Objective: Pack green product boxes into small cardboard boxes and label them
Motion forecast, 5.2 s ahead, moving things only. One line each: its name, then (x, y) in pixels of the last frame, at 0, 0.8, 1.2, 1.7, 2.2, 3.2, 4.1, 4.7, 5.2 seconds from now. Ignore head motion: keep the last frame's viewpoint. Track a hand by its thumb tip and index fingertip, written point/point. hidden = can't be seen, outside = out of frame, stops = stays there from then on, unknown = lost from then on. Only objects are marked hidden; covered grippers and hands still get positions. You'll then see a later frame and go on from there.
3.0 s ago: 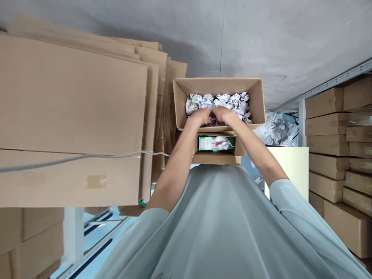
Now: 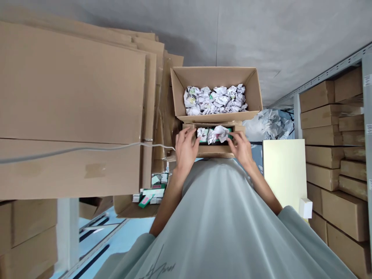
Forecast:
small cardboard box: (214, 143) (219, 151) (251, 169) (281, 190) (284, 187) (294, 190) (302, 192) (296, 190) (295, 191)
left hand: (199, 137)/(199, 129) (200, 147)/(197, 137) (238, 159)/(237, 148) (275, 177)/(276, 169) (282, 176)/(283, 169) (286, 191)/(294, 185) (292, 184)/(305, 174) (290, 178)/(292, 175) (289, 184)/(291, 184)
right hand: (229, 138)/(227, 133) (238, 157)/(240, 148) (267, 184)/(270, 177) (289, 207)/(289, 203) (289, 203)/(289, 202) (296, 197)/(295, 192) (298, 201)/(305, 201) (296, 200)/(293, 197) (291, 198)/(290, 193)

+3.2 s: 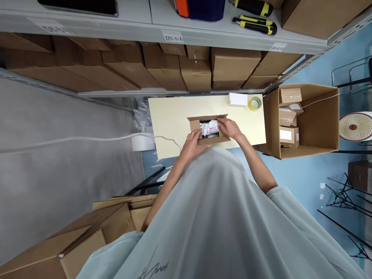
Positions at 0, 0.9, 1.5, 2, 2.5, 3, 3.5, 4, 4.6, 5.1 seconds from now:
orange and blue tape dispenser: (201, 8) (201, 8) (201, 8) (201, 8) (201, 8) (201, 8) (194, 2) (212, 72) (218, 130) (216, 136)
left hand: (208, 145)/(203, 130) (201, 134)/(187, 115) (196, 129)/(194, 125) (204, 134)/(205, 127) (208, 138)/(205, 126) (202, 98)/(201, 88) (184, 16)/outside (182, 80)/(173, 61) (197, 140)/(203, 134) (191, 145)/(200, 139)
right hand: (220, 124)/(216, 120) (221, 129)/(224, 113) (222, 126)/(221, 124) (221, 131)/(218, 126) (217, 136)/(216, 126) (216, 104)/(212, 94) (189, 11)/outside (213, 85)/(215, 80) (220, 139)/(220, 136) (215, 146)/(218, 141)

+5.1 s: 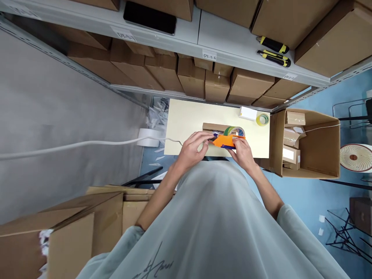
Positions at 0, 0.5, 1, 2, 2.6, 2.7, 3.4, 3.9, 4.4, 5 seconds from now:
orange and blue tape dispenser: (228, 139) (221, 142) (222, 140) (224, 142) (225, 143) (225, 143) (221, 142) (229, 132) (223, 129) (222, 130)
left hand: (206, 142)/(215, 138) (202, 142)/(209, 129) (203, 138)/(207, 130) (204, 144)/(214, 132) (211, 140)/(215, 133) (212, 140)/(214, 132) (208, 137)/(203, 132) (199, 130)/(191, 124) (196, 131)/(189, 126) (198, 133)/(191, 127)
right hand: (225, 148)/(228, 145) (220, 151)/(224, 149) (222, 151)/(226, 148) (225, 153)/(229, 149) (226, 154)/(229, 150) (226, 154)/(230, 150) (221, 147)/(229, 144) (226, 135)/(236, 135) (218, 133)/(229, 132) (217, 134)/(227, 133)

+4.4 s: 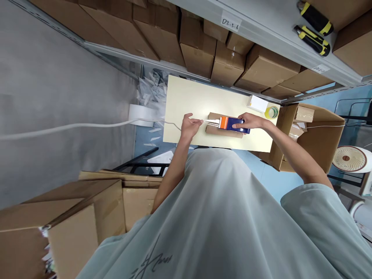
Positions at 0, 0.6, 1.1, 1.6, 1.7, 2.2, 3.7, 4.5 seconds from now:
small cardboard box: (221, 126) (221, 126) (221, 126) (223, 128) (224, 129) (227, 128) (229, 126) (239, 125)
orange and blue tape dispenser: (234, 124) (232, 124) (230, 126) (230, 128) (230, 128) (229, 128) (249, 130) (273, 61)
left hand: (202, 121)/(193, 114) (203, 122)/(195, 114) (207, 122)/(199, 117) (216, 134)/(211, 119) (220, 136)/(212, 116) (229, 137)/(221, 112) (229, 136)/(216, 113) (276, 78)/(263, 34)
right hand: (230, 129)/(239, 128) (226, 129)/(236, 128) (224, 132)/(232, 129) (224, 133)/(232, 130) (224, 133)/(232, 130) (223, 131)/(232, 130) (245, 132)/(246, 130) (269, 70)/(272, 66)

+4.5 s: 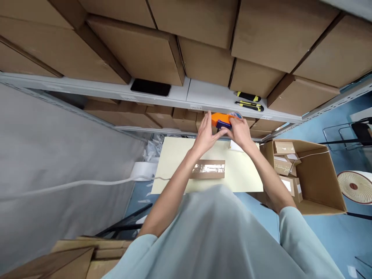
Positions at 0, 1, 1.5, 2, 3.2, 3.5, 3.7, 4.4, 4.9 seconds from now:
small cardboard box: (208, 169) (211, 169) (210, 170) (210, 170) (222, 173) (221, 173) stops
orange and blue tape dispenser: (224, 121) (215, 101) stops
left hand: (226, 131)/(212, 111) (207, 176)/(198, 164) (208, 168)/(195, 164) (202, 168)/(195, 165) (209, 164)/(209, 167) (209, 161)/(203, 157) (215, 157)/(210, 151) (236, 152)/(239, 148) (234, 151)/(237, 149)
right hand: (223, 127)/(227, 123) (223, 172)/(227, 163) (218, 168)/(224, 163) (221, 168)/(228, 164) (234, 163)/(234, 169) (237, 163)/(236, 163) (242, 161)/(241, 159) (245, 151)/(242, 153) (245, 151)/(241, 152)

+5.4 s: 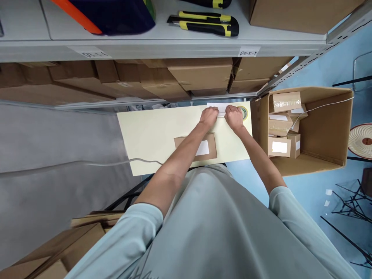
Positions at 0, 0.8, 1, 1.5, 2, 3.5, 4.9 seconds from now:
white label sheet: (219, 109) (238, 104) (239, 109) (245, 117) (223, 131) (176, 174) (178, 166)
right hand: (229, 112)/(226, 110) (246, 100)/(243, 104) (243, 108)/(243, 113) (250, 116)/(247, 123) (230, 141)/(227, 138) (185, 162)/(193, 155) (183, 167)/(188, 168)

